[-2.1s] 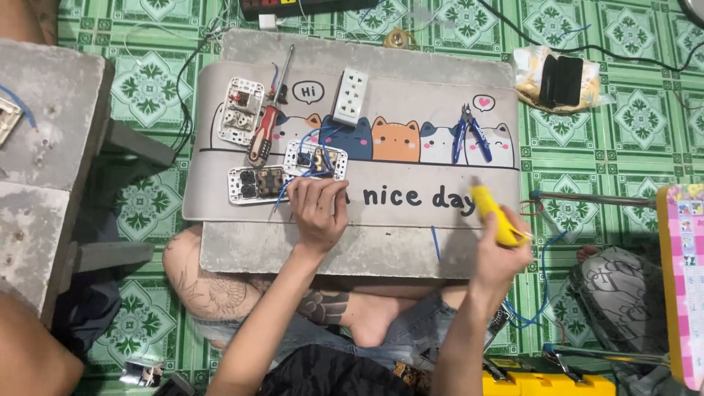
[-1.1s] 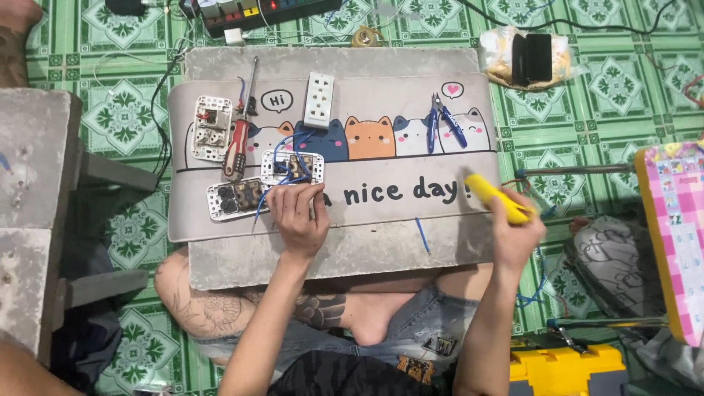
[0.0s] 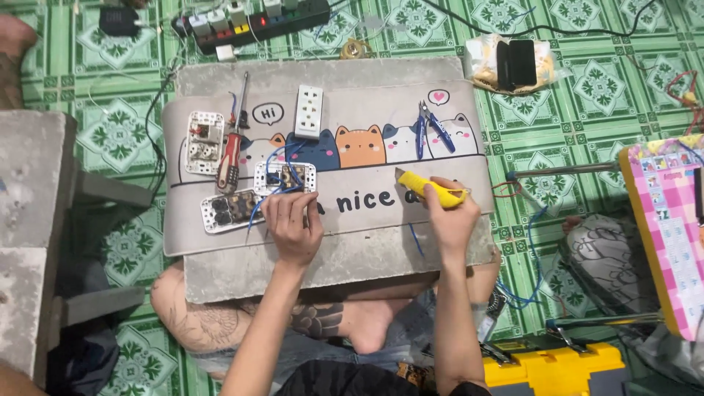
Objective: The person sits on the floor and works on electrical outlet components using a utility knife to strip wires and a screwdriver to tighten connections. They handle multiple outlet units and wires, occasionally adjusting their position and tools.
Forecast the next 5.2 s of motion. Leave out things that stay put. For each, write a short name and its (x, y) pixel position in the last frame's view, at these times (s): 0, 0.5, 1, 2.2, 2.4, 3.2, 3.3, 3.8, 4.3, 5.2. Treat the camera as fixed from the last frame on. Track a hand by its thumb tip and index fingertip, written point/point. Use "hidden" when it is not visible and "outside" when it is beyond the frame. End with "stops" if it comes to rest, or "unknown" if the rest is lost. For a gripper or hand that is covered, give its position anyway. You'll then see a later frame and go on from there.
yellow utility knife: (429, 188) (441, 185) (500, 195) (508, 159) (473, 105) (432, 144) (401, 175) (400, 168) (442, 182) (418, 191)
blue-handled wire cutters: (430, 129) (430, 129) (430, 129) (430, 129) (430, 129) (405, 151) (382, 190) (347, 207) stops
right hand: (424, 188)/(435, 181) (435, 184)/(448, 175) (495, 192)/(508, 189) (517, 139)/(512, 148) (461, 108)/(465, 111) (439, 156)/(430, 138) (417, 184)/(400, 166) (400, 176)/(391, 159) (442, 190)/(448, 172) (425, 203)/(426, 187)

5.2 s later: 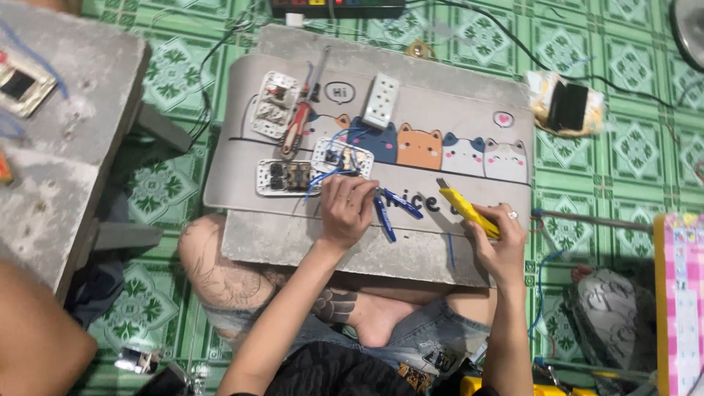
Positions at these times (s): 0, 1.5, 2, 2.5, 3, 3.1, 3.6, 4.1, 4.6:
yellow utility knife: (468, 209) (426, 214) (426, 214) (435, 214) (450, 169) (448, 172) (471, 146) (435, 133) (545, 168)
right hand: (468, 222)/(474, 207) (496, 141)/(504, 116) (457, 115)/(468, 137) (443, 217)/(446, 198) (441, 178)/(451, 161) (441, 182)/(449, 167) (465, 158)/(468, 150) (425, 150)/(431, 126) (528, 177)/(543, 159)

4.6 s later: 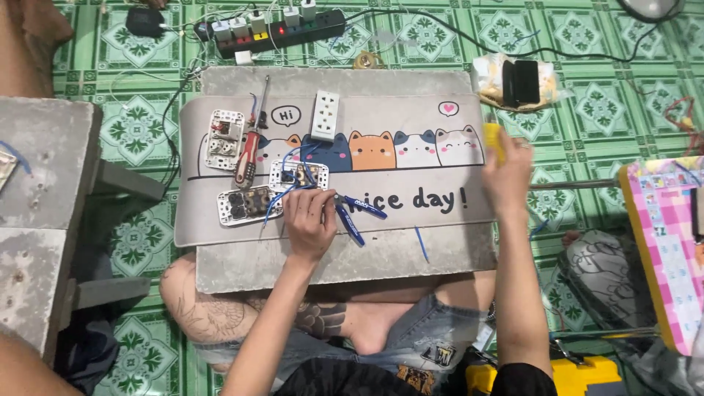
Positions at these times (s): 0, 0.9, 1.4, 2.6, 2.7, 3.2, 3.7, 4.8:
yellow utility knife: (494, 141) (431, 117) (364, 150) (435, 118) (430, 120) (437, 111) (444, 106) (443, 104)
stars-and-stripes screwdriver: (252, 136) (252, 136) (252, 136) (252, 136) (252, 136) (252, 136) (252, 136) (240, 126)
left hand: (332, 192)/(336, 190) (328, 193)/(332, 192) (326, 192)/(330, 190) (332, 197)/(335, 194) (336, 199)/(338, 195) (385, 158)/(388, 153) (357, 177)/(361, 171) (285, 164)/(282, 143)
right hand: (489, 152)/(500, 131) (432, 146)/(434, 130) (367, 156)/(367, 139) (442, 124)/(442, 104) (421, 130)/(436, 106) (441, 124)/(440, 106) (439, 123)/(450, 98) (438, 123)/(447, 99)

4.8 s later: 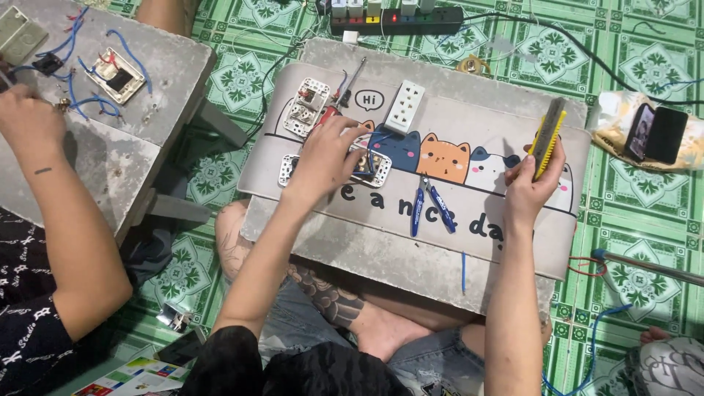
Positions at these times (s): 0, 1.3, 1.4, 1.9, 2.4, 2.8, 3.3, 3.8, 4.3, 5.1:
yellow utility knife: (548, 139) (500, 144) (494, 148) (488, 156) (477, 155) (494, 149) stops
stars-and-stripes screwdriver: (334, 107) (336, 99) (334, 102) (331, 108) (459, 159) (479, 163) (478, 164) (489, 157) (460, 161) (451, 163)
left hand: (361, 152)/(365, 132) (321, 129)/(323, 114) (319, 135)/(318, 121) (319, 123)/(317, 120) (441, 181)/(444, 157) (449, 175)/(463, 155) (444, 171)/(471, 157) (443, 164)/(452, 143) (445, 164)/(449, 141) (443, 163)/(446, 150)
right hand: (535, 158)/(555, 135) (501, 163)/(509, 139) (492, 163)/(500, 143) (499, 163)/(497, 160) (491, 167)/(486, 151) (517, 158)/(516, 154) (529, 156)/(522, 151) (566, 158)/(552, 151) (487, 156)/(482, 148) (471, 164)/(457, 157)

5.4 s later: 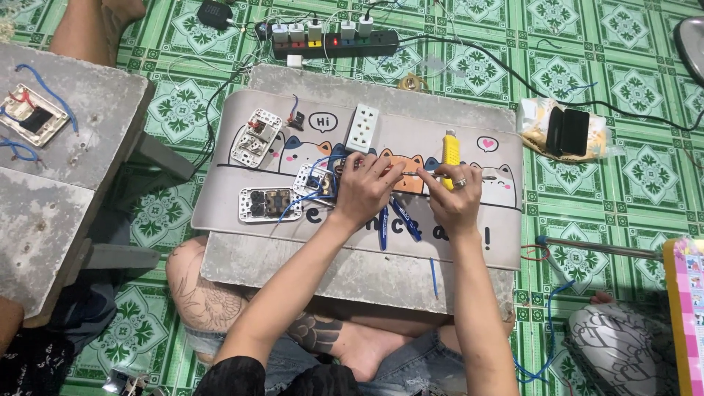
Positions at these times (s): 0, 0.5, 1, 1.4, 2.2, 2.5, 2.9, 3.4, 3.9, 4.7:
stars-and-stripes screwdriver: (411, 174) (411, 175) (413, 175) (402, 154) (579, 145) (521, 134) (537, 167) (507, 166) (475, 186) (477, 198)
white multi-socket block: (362, 129) (362, 129) (362, 129) (362, 129) (415, 197) (423, 199) (412, 203) (419, 194) (413, 194) (410, 199)
left hand: (404, 173)/(404, 163) (405, 176)/(404, 164) (411, 179)/(416, 164) (407, 174)/(403, 158) (392, 207)/(413, 181) (398, 214)/(422, 191) (388, 218)/(410, 190) (403, 215)/(415, 188) (409, 217)/(411, 191) (408, 221)/(409, 197)
right hand: (430, 173)/(416, 167) (422, 174)/(417, 171) (412, 178)/(413, 178) (432, 171)/(427, 160) (569, 152)/(563, 118) (497, 171)/(496, 157) (513, 197)/(530, 152) (487, 183)/(502, 142) (476, 208)/(467, 171) (485, 224)/(473, 187)

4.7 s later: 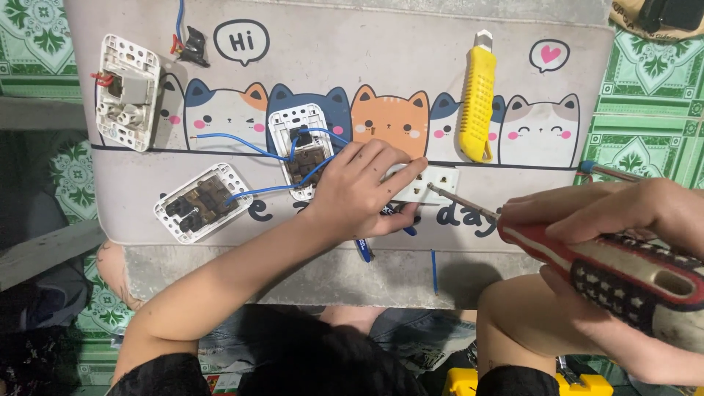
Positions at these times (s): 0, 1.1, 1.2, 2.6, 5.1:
stars-and-stripes screwdriver: (556, 244) (550, 244) (572, 254) (650, 332) (647, 354)
white multi-socket block: (421, 185) (432, 213) (434, 216) (478, 325) hidden
left hand: (417, 200)/(423, 159) (418, 201)/(427, 163) (419, 202)/(426, 163) (443, 214)/(455, 176) unknown
right hand: (553, 298)/(556, 229) (594, 273)/(624, 194) (613, 292)/(686, 212) (700, 328)/outside (662, 316)/outside

